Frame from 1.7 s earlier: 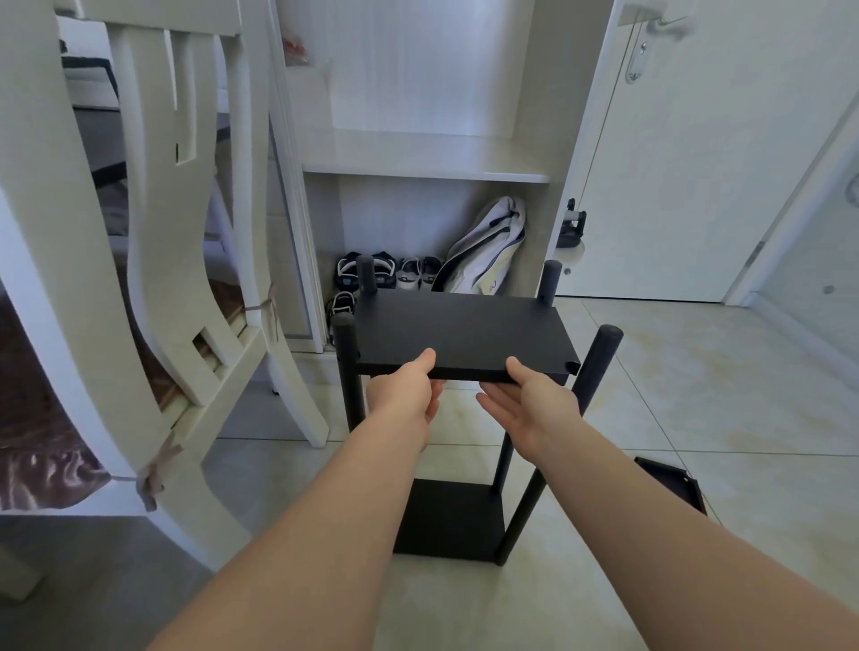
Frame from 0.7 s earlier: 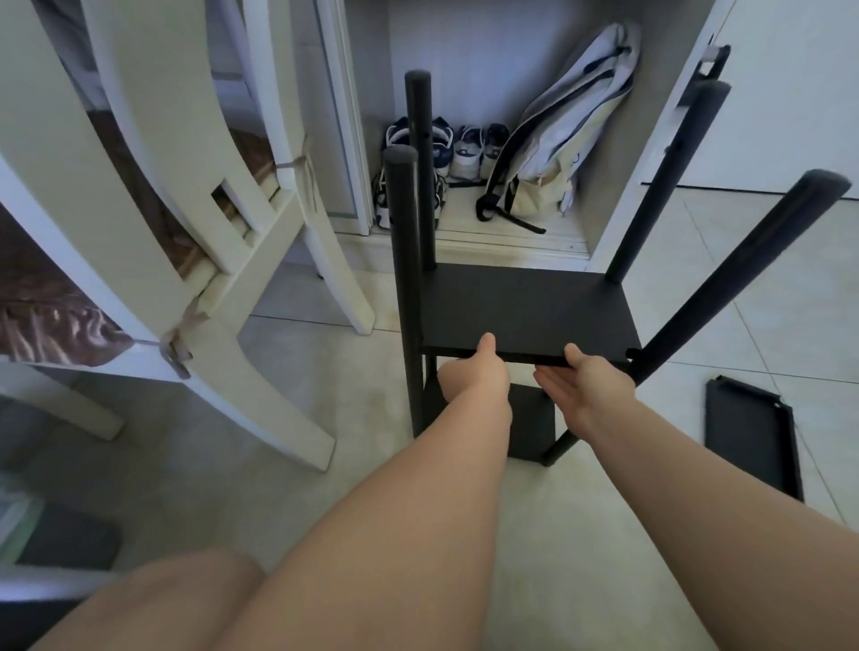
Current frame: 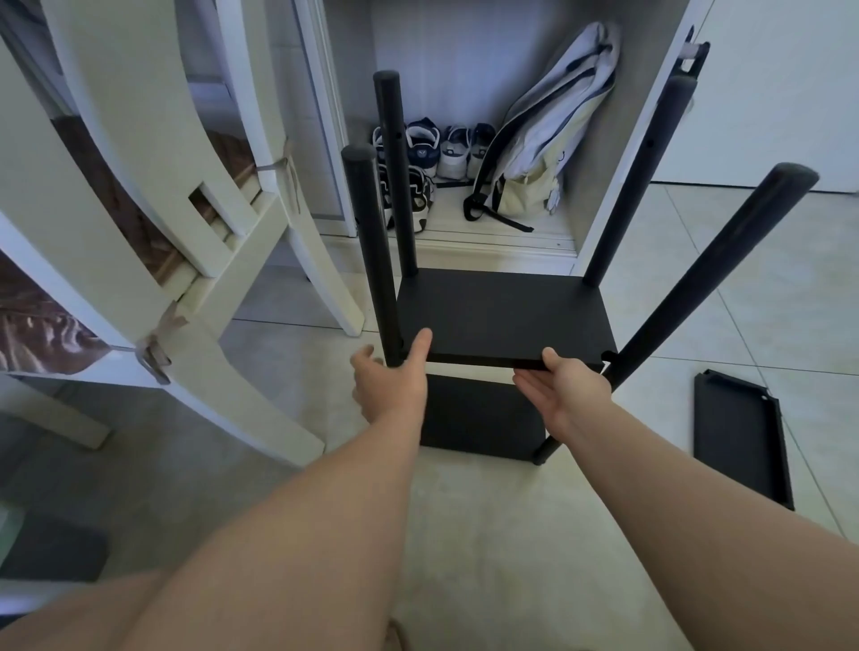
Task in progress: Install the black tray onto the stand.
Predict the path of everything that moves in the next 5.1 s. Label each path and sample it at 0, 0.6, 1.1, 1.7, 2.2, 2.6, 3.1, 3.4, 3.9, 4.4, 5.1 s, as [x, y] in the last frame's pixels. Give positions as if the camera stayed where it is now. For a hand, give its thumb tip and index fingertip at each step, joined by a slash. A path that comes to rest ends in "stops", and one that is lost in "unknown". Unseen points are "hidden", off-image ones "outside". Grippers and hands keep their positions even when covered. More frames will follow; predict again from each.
black tray: [503, 317] [521, 310] [531, 299] [569, 350] [581, 377] [582, 378] [558, 366] [559, 355] [560, 366] [558, 360] [549, 330]
black four-pole stand: [499, 369] [516, 361] [542, 326] [558, 320] [563, 339] [567, 348] [552, 352] [548, 351] [550, 367] [545, 365] [534, 340]
left hand: [423, 329]/[377, 346] [421, 303]/[414, 308] [458, 237]/[454, 233] [537, 283]/[530, 254] [598, 343]/[561, 292] [589, 341]/[581, 345] [578, 347]/[568, 347] [567, 347]/[562, 348] [559, 369]/[558, 369] [559, 365]/[557, 364] [552, 334]/[552, 332]
right hand: [536, 357]/[536, 361] [554, 347]/[548, 352] [629, 281]/[633, 277] [674, 288]/[663, 235] [695, 330]/[696, 316] [700, 367]/[699, 347] [667, 373]/[666, 360] [659, 376]/[659, 364] [645, 409]/[683, 413] [646, 394]/[664, 392] [633, 351]/[642, 349]

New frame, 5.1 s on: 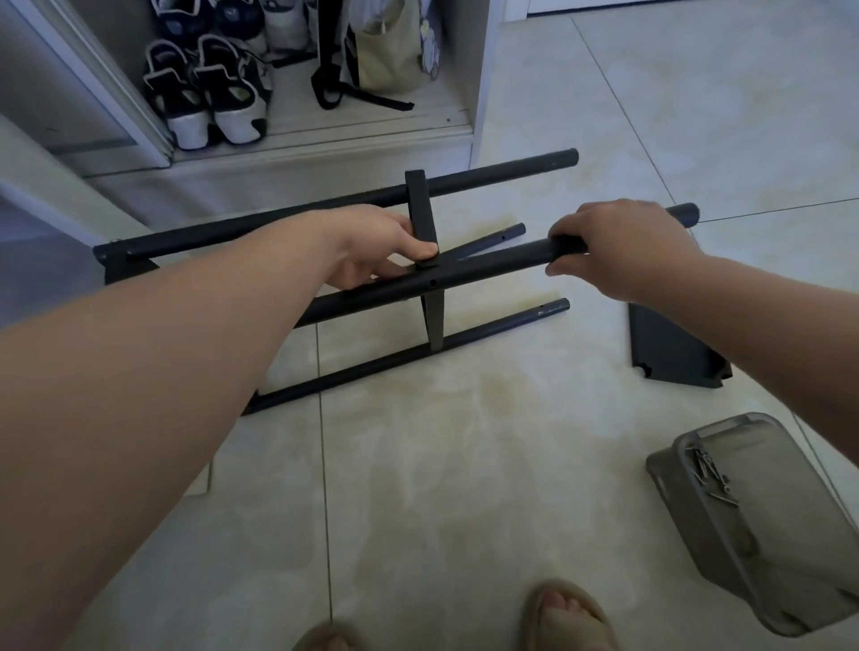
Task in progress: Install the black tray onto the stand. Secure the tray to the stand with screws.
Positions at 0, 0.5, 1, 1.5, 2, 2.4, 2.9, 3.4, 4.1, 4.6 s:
black tray: [425, 255] [427, 268] [438, 314] [441, 307] [432, 306] [432, 302] [430, 309] [430, 291] stops
black four-pole stand: [400, 279] [396, 289] [395, 334] [389, 327] [375, 319] [380, 314] [380, 320] [361, 290] stops
translucent grey plastic box: [758, 521] [758, 521] [758, 521] [758, 521] [758, 521] [758, 521] [758, 521] [758, 521] [758, 521] [794, 510]
left hand: [434, 258]/[436, 253] [435, 280]/[430, 279] [446, 323]/[438, 338] [448, 314]/[432, 324] [438, 301]/[427, 318] [435, 298]/[424, 311] [438, 289]/[418, 313] [539, 345]/[531, 329] [683, 443]/[660, 417] [689, 449]/[695, 452]
right hand: [544, 256]/[556, 251] [537, 288]/[550, 289] [541, 313]/[553, 311] [491, 242]/[480, 225] [492, 203]/[486, 203] [500, 215]/[490, 211] [540, 257]/[529, 207] [700, 388]/[675, 320] [764, 489]/[746, 459] [707, 482]/[700, 467]

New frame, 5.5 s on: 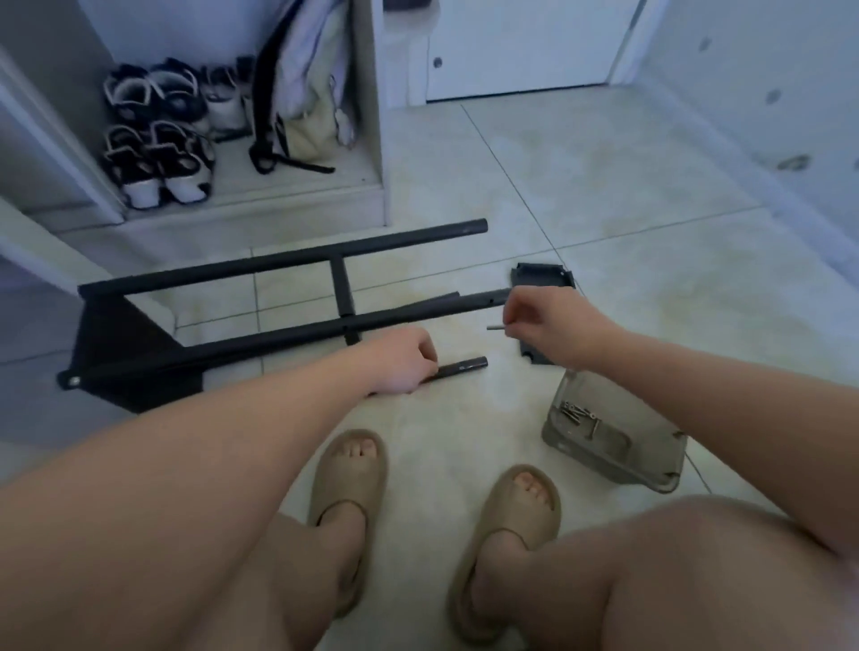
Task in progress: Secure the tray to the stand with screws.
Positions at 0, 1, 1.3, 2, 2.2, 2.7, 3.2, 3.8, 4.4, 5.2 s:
black tray: [345, 302] [351, 310] [351, 313] [346, 317] [347, 316] [346, 316] [364, 312] stops
black four-pole stand: [295, 326] [334, 332] [332, 332] [329, 336] [330, 335] [327, 335] [341, 333] stops
silver screw: [497, 328] [341, 325] [344, 329] hidden hidden hidden hidden hidden [358, 329] [361, 332]
left hand: [435, 362]/[436, 367] [349, 293]/[343, 321] [349, 301]/[343, 326] [340, 309]/[338, 333] [339, 307]/[338, 331] [339, 309]/[339, 329] [361, 303]/[358, 326] [354, 304]/[356, 329] [356, 307]/[355, 333] [349, 308]/[347, 334]
right hand: [509, 330]/[510, 328] [356, 325]/[344, 325] [359, 330]/[346, 332] [347, 334]/[342, 337] [346, 333]/[345, 335] [342, 326]/[349, 333] [363, 327]/[368, 326] [365, 324]/[369, 328] [358, 335]/[368, 331] [360, 335]/[379, 322]

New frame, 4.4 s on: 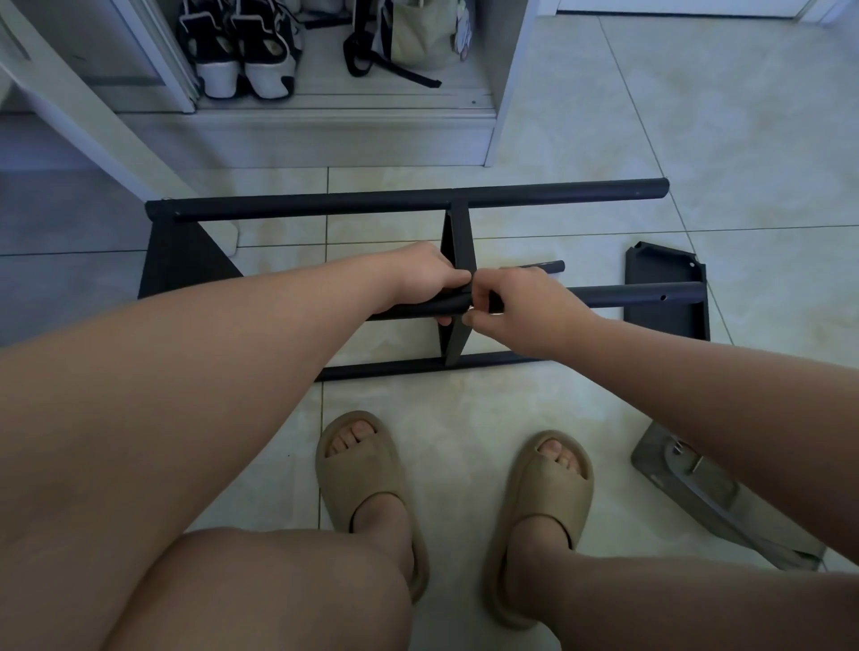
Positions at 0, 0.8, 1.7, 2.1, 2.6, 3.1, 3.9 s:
black four-pole stand: [407, 289] [408, 289] [391, 269] stops
left hand: [469, 276]/[460, 308] [461, 277]/[451, 308] [707, 422]/[687, 381] [680, 448]/[655, 416] [673, 446]/[668, 445] [663, 424]/[642, 428] [543, 249]/[597, 286]
right hand: [469, 315]/[486, 315] [469, 314]/[499, 303] [769, 462]/[778, 395] [707, 475]/[697, 442] [679, 472]/[663, 455] [757, 456]/[736, 445] [589, 298]/[568, 241]

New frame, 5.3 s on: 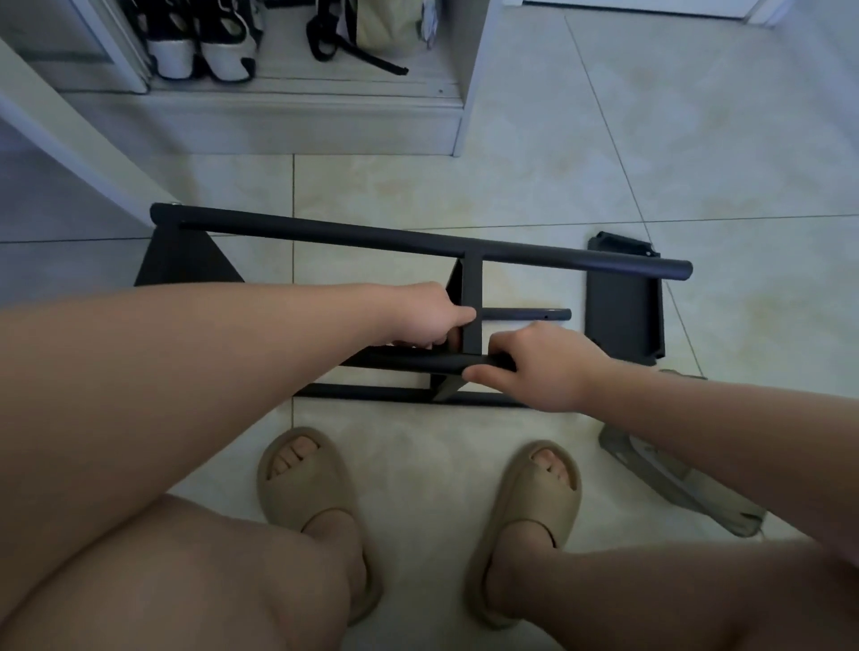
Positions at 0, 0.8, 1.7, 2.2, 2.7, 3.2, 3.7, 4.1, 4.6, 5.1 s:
black tray: [466, 322] [483, 338] [486, 344] [489, 352] stops
black four-pole stand: [409, 322] [419, 340] [420, 344] [416, 369] stops
left hand: [468, 311]/[446, 346] [452, 360]/[473, 379] [464, 366]/[472, 365] [475, 381]/[482, 386] stops
right hand: [463, 367]/[510, 375] [482, 398]/[497, 283] [479, 402]/[500, 289] stops

